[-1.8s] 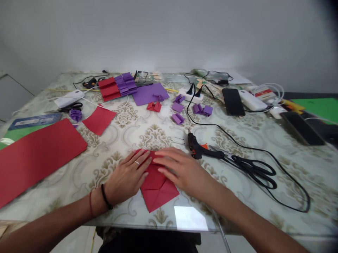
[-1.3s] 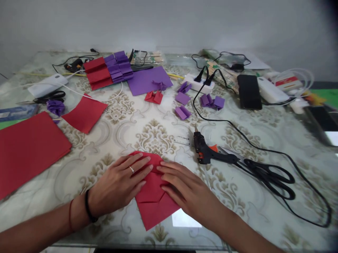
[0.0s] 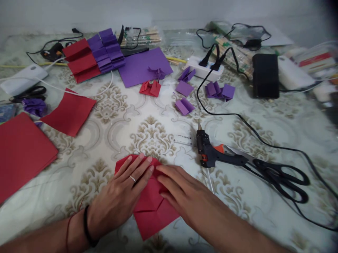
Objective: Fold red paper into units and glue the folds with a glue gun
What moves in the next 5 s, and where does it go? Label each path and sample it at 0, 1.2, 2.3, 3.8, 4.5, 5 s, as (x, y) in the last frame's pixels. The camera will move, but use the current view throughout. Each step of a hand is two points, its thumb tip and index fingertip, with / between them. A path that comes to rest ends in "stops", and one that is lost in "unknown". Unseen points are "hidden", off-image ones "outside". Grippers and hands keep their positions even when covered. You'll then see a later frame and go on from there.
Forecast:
small folded red paper unit: (144, 179) (146, 178) (144, 174) (143, 172) (147, 202) (145, 208)
left hand: (135, 184)/(155, 169) (145, 188)/(157, 169) (142, 180)/(149, 158) (111, 168)/(120, 136) (141, 186)/(140, 167) unknown
right hand: (164, 188)/(154, 175) (163, 200)/(158, 184) (152, 168)/(149, 153) (156, 171)/(161, 170) (151, 181)/(170, 186) (151, 185)/(159, 185)

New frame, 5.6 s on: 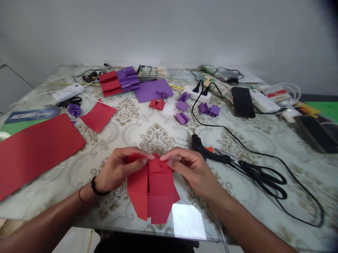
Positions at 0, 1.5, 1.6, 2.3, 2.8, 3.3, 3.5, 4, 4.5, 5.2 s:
small folded red paper unit: (149, 187) (149, 183) (148, 183) (149, 180) (142, 169) (143, 168) (148, 178) (150, 176) stops
left hand: (149, 160)/(152, 160) (153, 168)/(147, 172) (154, 166)/(148, 169) (155, 169)/(152, 163) (146, 150)/(141, 152) (146, 156)/(141, 154) (149, 172)/(150, 156) (154, 172)/(149, 169) (152, 170)/(149, 164) (154, 166)/(144, 173)
right hand: (165, 157)/(159, 160) (158, 161)/(161, 174) (159, 159)/(162, 173) (157, 159)/(163, 172) (162, 175)/(152, 172) (159, 176)/(157, 180) (161, 173)/(164, 174) (155, 170)/(160, 174) (156, 167)/(167, 176) (153, 163)/(167, 174)

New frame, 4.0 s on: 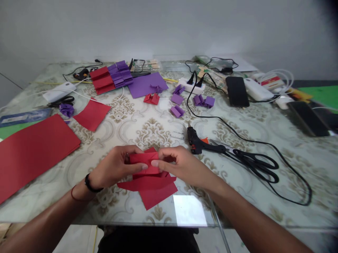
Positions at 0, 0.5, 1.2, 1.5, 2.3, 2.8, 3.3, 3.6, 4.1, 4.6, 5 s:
small folded red paper unit: (146, 171) (145, 169) (147, 170) (145, 171) (144, 171) (146, 174) (145, 157) (144, 170) (149, 178) (147, 171) (147, 174)
left hand: (150, 167)/(145, 164) (148, 164)/(145, 159) (149, 160)/(140, 168) (148, 163)/(138, 167) (149, 164)/(140, 169) (151, 169)/(136, 173) (143, 152)/(139, 151) (148, 160)/(142, 160) (141, 157)/(148, 159) (147, 158)/(147, 160) (147, 161)/(145, 166)
right hand: (150, 164)/(156, 168) (151, 161)/(162, 170) (148, 158)/(163, 167) (147, 163)/(161, 168) (149, 163)/(160, 170) (148, 157)/(164, 170) (153, 151)/(164, 159) (151, 157)/(158, 161) (159, 154)/(150, 158) (152, 156)/(149, 148) (151, 156)/(154, 166)

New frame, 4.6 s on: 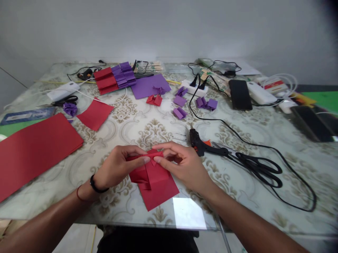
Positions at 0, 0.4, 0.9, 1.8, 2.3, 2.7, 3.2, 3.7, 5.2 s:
small folded red paper unit: (149, 171) (150, 175) (149, 175) (147, 165) (149, 167) (147, 164) (146, 165) (150, 152) (148, 163)
left hand: (150, 159)/(150, 161) (150, 162)/(148, 167) (150, 166)/(137, 171) (151, 158)/(147, 162) (154, 164)/(153, 162) (151, 161)/(149, 160) (151, 160)/(148, 160) (146, 150)/(145, 133) (141, 169)/(147, 157)
right hand: (155, 157)/(152, 149) (154, 157)/(157, 166) (150, 161)/(158, 169) (153, 168)/(156, 173) (154, 162)/(151, 149) (152, 159)/(166, 170) (155, 154)/(163, 168) (158, 148)/(161, 146) (157, 163)/(152, 159)

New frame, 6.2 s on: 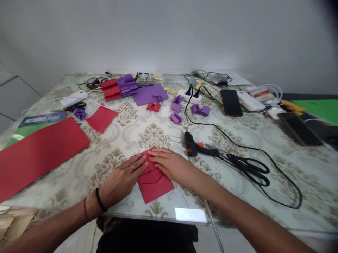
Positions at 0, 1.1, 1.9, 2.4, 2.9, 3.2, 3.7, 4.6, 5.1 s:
small folded red paper unit: (146, 162) (132, 143) (131, 140) (118, 131) (139, 134) (144, 156) (150, 161) (153, 159) (153, 158)
square folded red paper unit: (155, 183) (153, 190) (140, 173) (143, 171) (122, 159) (120, 145) stops
black glue gun: (194, 147) (194, 147) (194, 147) (194, 147) (194, 147) (194, 147) (195, 147) (183, 162) (180, 164)
left hand: (134, 172)/(149, 166) (146, 180)/(156, 166) (128, 148)/(130, 129) (119, 135)/(116, 121) (134, 146)/(134, 121) (141, 168)/(148, 148) (146, 164)/(154, 152) (150, 165)/(157, 154) (150, 164)/(156, 153)
right hand: (155, 164)/(147, 163) (164, 187)/(166, 187) (155, 171)/(152, 168) (159, 194)/(149, 179) (140, 181)/(134, 165) (183, 152)/(177, 148) (201, 153)/(195, 144) (171, 164)/(176, 167) (171, 166)/(176, 167)

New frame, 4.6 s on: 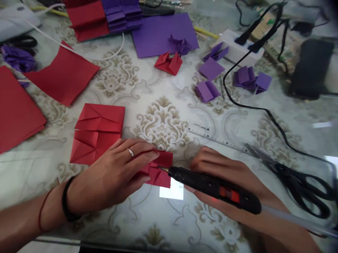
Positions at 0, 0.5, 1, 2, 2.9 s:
black glue gun: (215, 188) (203, 182) (199, 184) (204, 186) (212, 185)
right hand: (187, 181)/(195, 188) (183, 176)/(194, 185) (184, 177)/(194, 185) (189, 182)/(198, 186) (191, 179)/(200, 186)

